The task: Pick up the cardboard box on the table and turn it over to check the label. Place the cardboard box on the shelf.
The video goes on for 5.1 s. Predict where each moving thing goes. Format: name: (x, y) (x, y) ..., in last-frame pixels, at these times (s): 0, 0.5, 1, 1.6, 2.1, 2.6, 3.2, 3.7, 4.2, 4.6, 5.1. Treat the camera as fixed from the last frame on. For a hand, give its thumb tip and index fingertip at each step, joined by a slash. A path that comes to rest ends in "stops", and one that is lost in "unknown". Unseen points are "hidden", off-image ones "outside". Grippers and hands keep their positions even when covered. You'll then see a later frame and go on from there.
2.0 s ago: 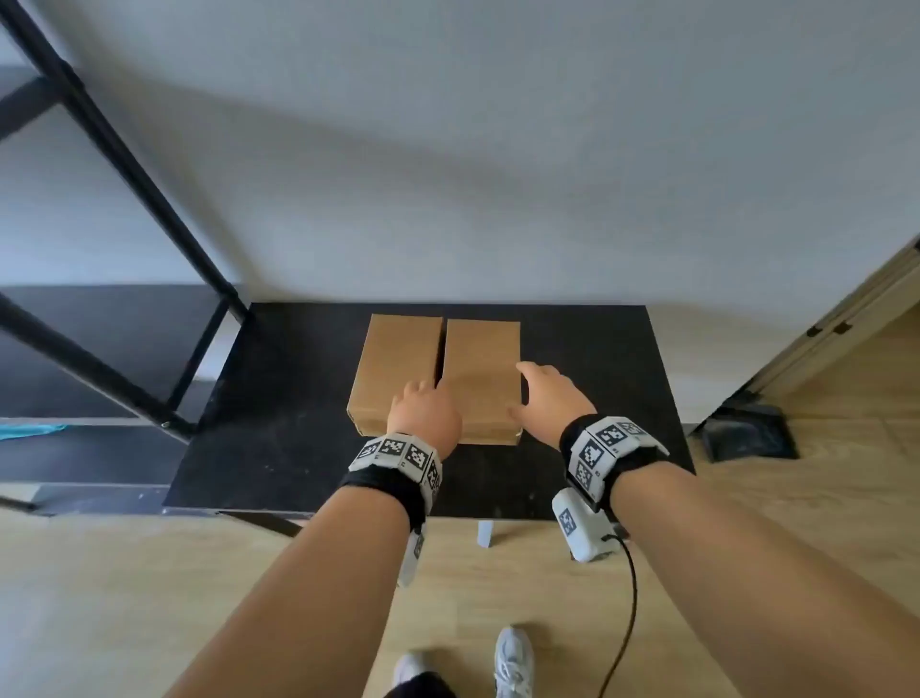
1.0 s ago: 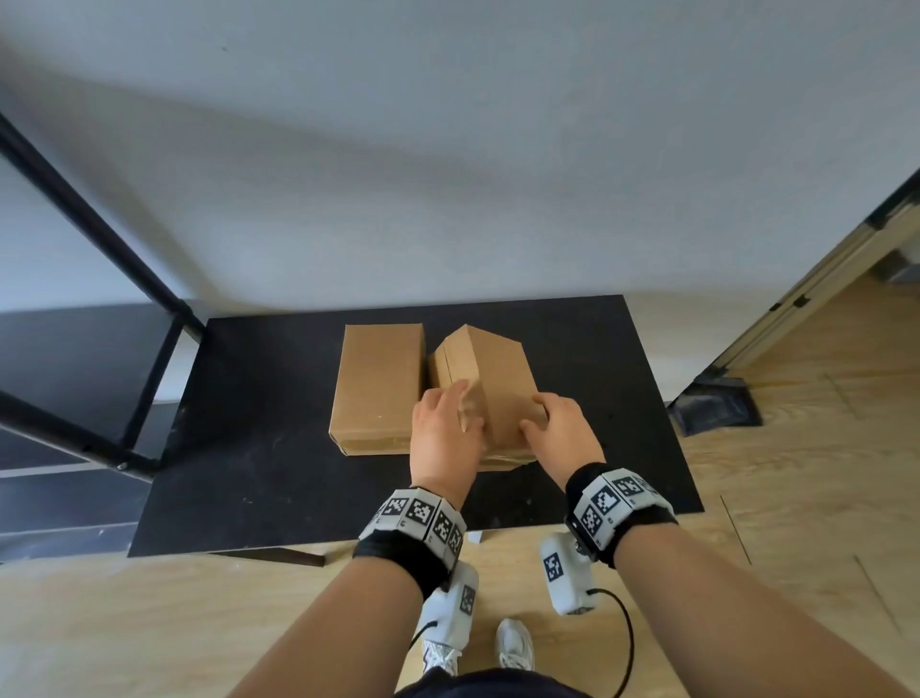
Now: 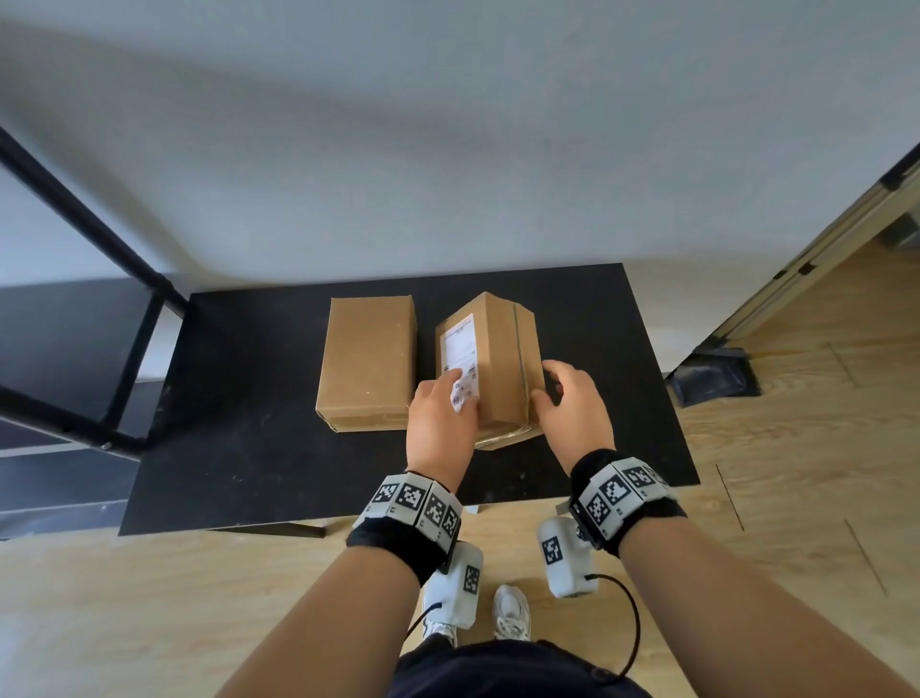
cardboard box with shipping label: (490, 368) (516, 369) (492, 367) (497, 387) (489, 383) (489, 365) (467, 200) (469, 102) (491, 74) (489, 83) (475, 106)
left hand: (467, 391)/(459, 365) (476, 409)/(467, 391) (445, 373)/(437, 340) (471, 366)/(454, 340) (468, 383)/(436, 383) (460, 372)/(445, 373) (395, 228)/(391, 215) (375, 167)/(369, 134) (375, 179)/(355, 104) (357, 177)/(348, 106) (346, 173)/(340, 148)
right hand: (537, 385)/(542, 359) (534, 395)/(567, 367) (531, 382)/(540, 340) (544, 359)/(544, 324) (515, 385)/(534, 369) (517, 363)/(519, 361) (544, 213)/(514, 200) (571, 130)/(534, 100) (596, 152)/(576, 89) (598, 132)/(575, 91) (602, 137)/(571, 131)

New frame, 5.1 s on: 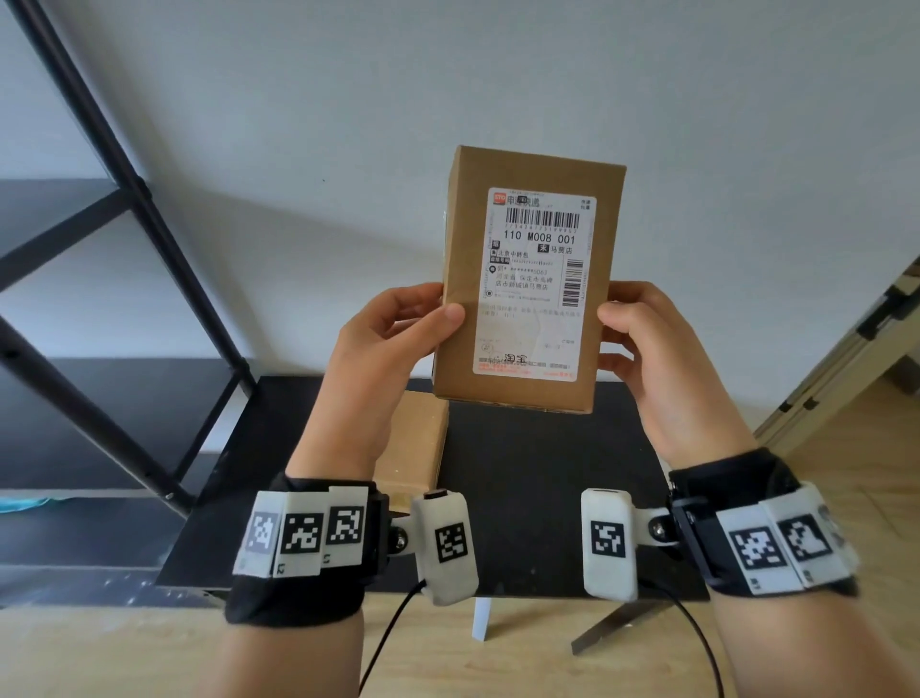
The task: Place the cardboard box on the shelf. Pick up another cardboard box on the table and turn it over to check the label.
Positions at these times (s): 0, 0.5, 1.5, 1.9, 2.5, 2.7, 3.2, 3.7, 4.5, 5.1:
cardboard box with shipping label: (528, 281) (399, 346) outside outside outside outside outside outside outside outside
left hand: (451, 311)/(444, 295) (331, 380)/(323, 362) outside outside outside outside outside outside outside outside
right hand: (603, 302)/(584, 297) (469, 350)/(456, 347) outside outside outside outside outside outside outside outside

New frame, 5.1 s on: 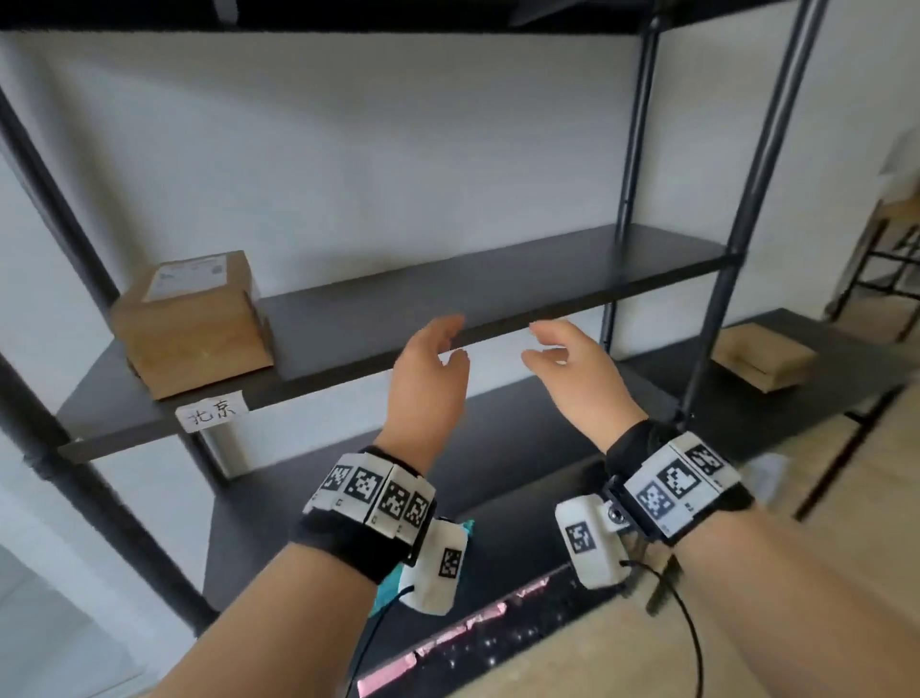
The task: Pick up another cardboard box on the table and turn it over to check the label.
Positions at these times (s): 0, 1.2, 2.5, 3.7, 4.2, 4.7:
left hand: (453, 350)/(460, 312) (848, 363)/(828, 345) (795, 366)/(773, 364) (779, 345)/(754, 338) (787, 368)/(754, 358) (787, 364)/(763, 371)
right hand: (525, 350)/(526, 325) (919, 358)/(912, 347) (814, 359)/(802, 353) (799, 329)/(781, 325) (802, 356)/(780, 341) (803, 356)/(788, 358)

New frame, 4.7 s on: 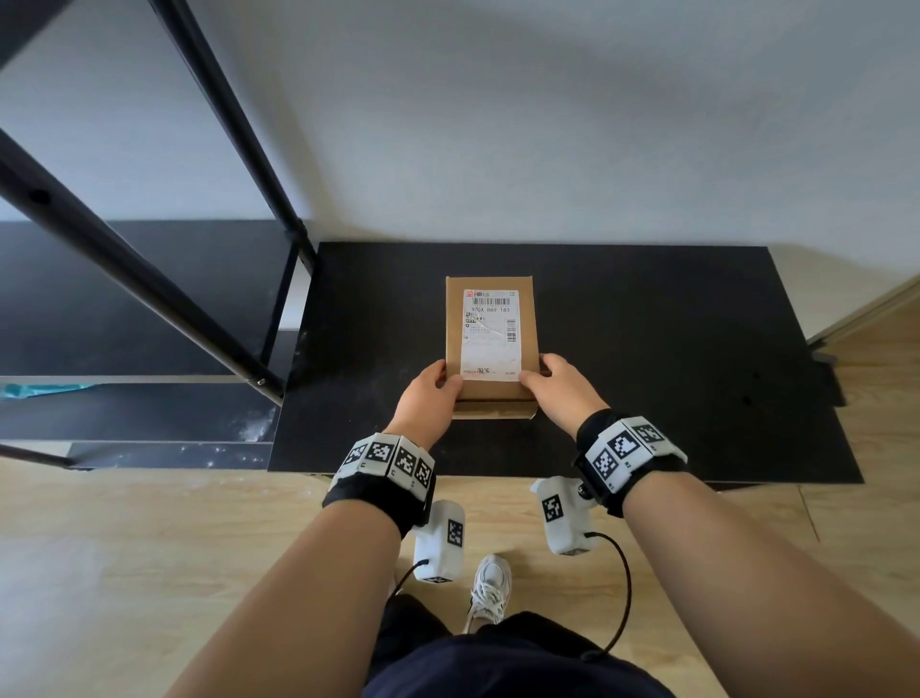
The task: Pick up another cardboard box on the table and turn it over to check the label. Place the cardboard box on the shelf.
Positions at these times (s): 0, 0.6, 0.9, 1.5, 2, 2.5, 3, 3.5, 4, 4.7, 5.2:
cardboard box with shipping label: (492, 345) (498, 292) (500, 259) (521, 200) (513, 189) (543, 194) (542, 190) (490, 229) (154, 402) outside outside
left hand: (459, 373)/(450, 360) (452, 352)/(424, 314) (442, 302)/(432, 275) (439, 288)/(429, 235) (428, 287)/(416, 229) (470, 268)/(438, 217) (460, 256)/(434, 216) (423, 290)/(396, 253) (45, 488)/(43, 438) outside outside
right hand: (521, 369)/(528, 357) (532, 320)/(540, 303) (543, 292)/(546, 263) (570, 263)/(588, 212) (564, 260)/(588, 202) (606, 242)/(601, 215) (603, 233)/(612, 202) (541, 257)/(560, 215) (190, 426)/(215, 362) outside outside

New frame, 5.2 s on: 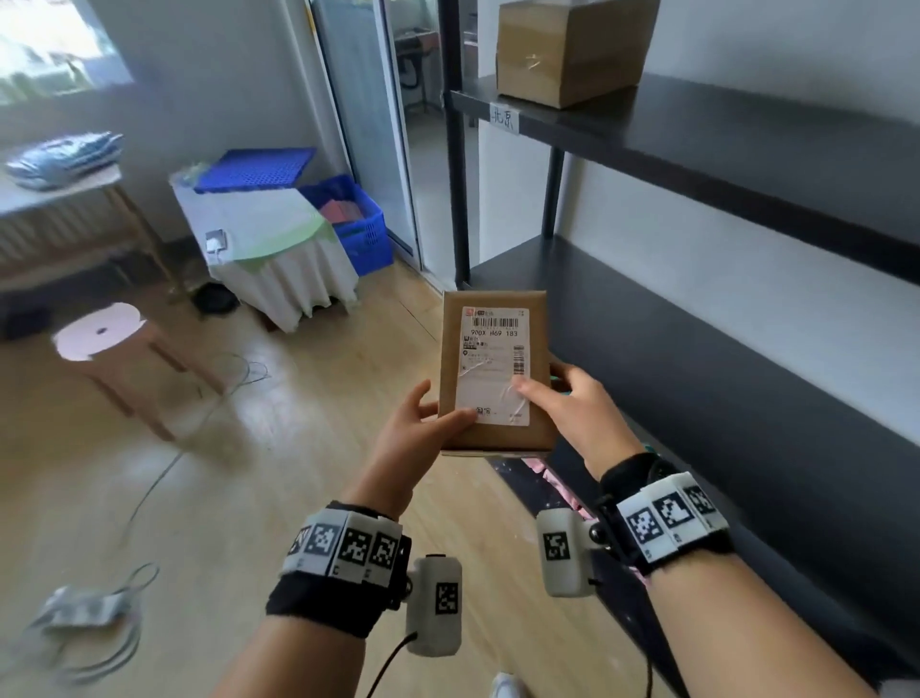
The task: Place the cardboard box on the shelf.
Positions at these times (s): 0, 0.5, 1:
cardboard box with shipping label: (496, 371) (470, 291) (483, 261)
left hand: (485, 408)/(441, 379) (440, 305)/(439, 306) (455, 257)/(458, 266)
right hand: (522, 379)/(532, 368) (482, 289)/(495, 297) (490, 263)/(509, 276)

